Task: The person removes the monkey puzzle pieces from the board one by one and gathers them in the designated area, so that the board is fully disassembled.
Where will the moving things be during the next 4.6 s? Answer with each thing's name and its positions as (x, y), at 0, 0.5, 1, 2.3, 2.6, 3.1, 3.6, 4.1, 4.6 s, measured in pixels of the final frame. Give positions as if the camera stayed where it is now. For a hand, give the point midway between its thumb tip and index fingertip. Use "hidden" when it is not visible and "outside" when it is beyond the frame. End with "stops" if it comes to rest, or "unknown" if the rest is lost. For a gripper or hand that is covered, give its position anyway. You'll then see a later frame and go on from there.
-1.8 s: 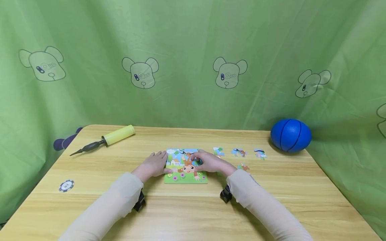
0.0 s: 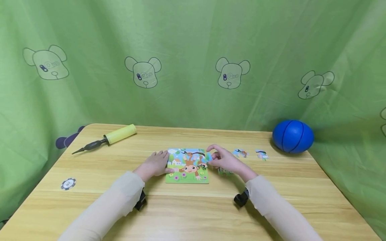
blue and green puzzle piece with monkey eye: (206, 159) (236, 159) (264, 166) (268, 172) stops
right hand: (216, 156) (249, 155) (276, 164) (278, 166) (267, 160) (233, 159) (203, 166) (188, 170) (185, 171)

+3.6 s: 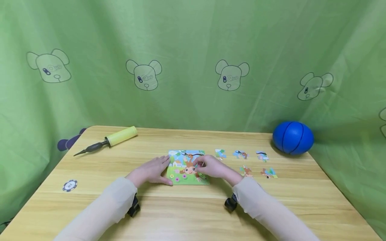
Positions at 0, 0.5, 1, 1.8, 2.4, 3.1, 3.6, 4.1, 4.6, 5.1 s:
green corner puzzle piece with yellow and pink flowers: (174, 178) (174, 178) (174, 177) (175, 175) (174, 172) (195, 173) (216, 185) (227, 197) stops
right hand: (203, 168) (189, 171) (186, 173) (188, 168) (190, 165) (209, 169) (230, 180) (241, 190) (243, 193) (239, 187)

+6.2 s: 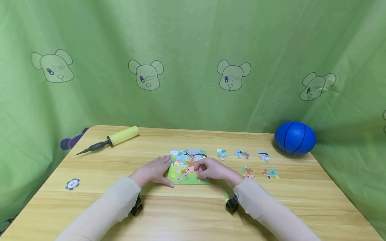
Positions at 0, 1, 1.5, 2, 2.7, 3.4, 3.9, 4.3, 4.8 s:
green edge puzzle piece with monkey chin and flower: (190, 177) (190, 177) (190, 177) (190, 175) (193, 173) (226, 177) (250, 193) (258, 202) (258, 203)
right hand: (205, 172) (203, 173) (203, 172) (203, 169) (207, 167) (240, 172) (263, 186) (269, 193) (269, 194)

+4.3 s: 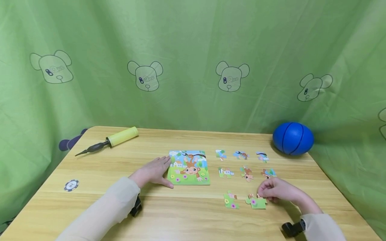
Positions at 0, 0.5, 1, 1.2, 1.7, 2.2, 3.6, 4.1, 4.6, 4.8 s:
right hand: (268, 193) (267, 194) (260, 186) (252, 181) (228, 170) (213, 169) (211, 166) (212, 167) (215, 170) (217, 169)

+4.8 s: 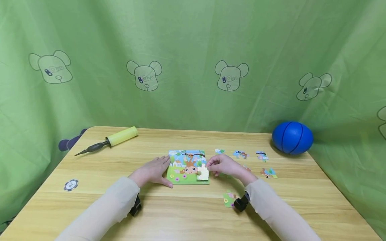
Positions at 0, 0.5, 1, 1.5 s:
green corner puzzle piece with monkey hand: (203, 173) (226, 175) (259, 185) (281, 195)
right hand: (217, 168) (239, 170) (274, 180) (292, 188)

